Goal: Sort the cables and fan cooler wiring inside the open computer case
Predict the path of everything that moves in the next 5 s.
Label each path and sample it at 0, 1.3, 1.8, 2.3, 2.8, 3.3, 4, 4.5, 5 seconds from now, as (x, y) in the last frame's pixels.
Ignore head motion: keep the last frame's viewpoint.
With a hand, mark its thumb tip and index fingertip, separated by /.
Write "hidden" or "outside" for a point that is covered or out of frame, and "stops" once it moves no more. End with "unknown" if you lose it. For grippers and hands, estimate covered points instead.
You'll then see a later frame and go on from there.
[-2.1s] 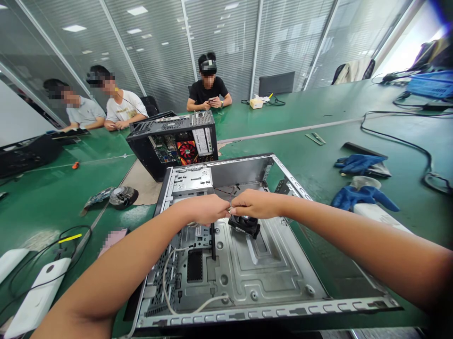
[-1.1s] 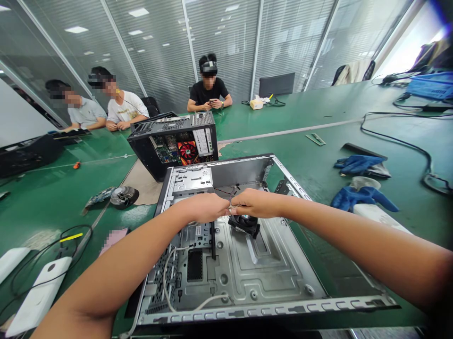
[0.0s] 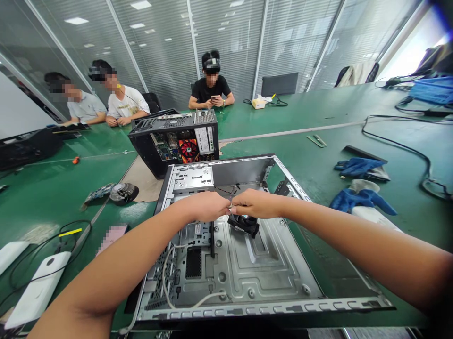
left hand: (230, 211)/(221, 215) (223, 216)/(218, 222) (224, 211)/(217, 215) (225, 219)/(217, 225) (224, 219)/(219, 225) (226, 215)/(217, 219) (225, 216)/(219, 220) (228, 217)/(225, 217) (225, 214)/(219, 218)
right hand: (232, 211)/(242, 216) (230, 213)/(233, 210) (228, 206)/(233, 211) (229, 214)/(234, 212) (229, 213)/(235, 214) (227, 210)/(234, 217) (228, 212)/(235, 217) (232, 215)/(231, 210) (229, 210)/(234, 216)

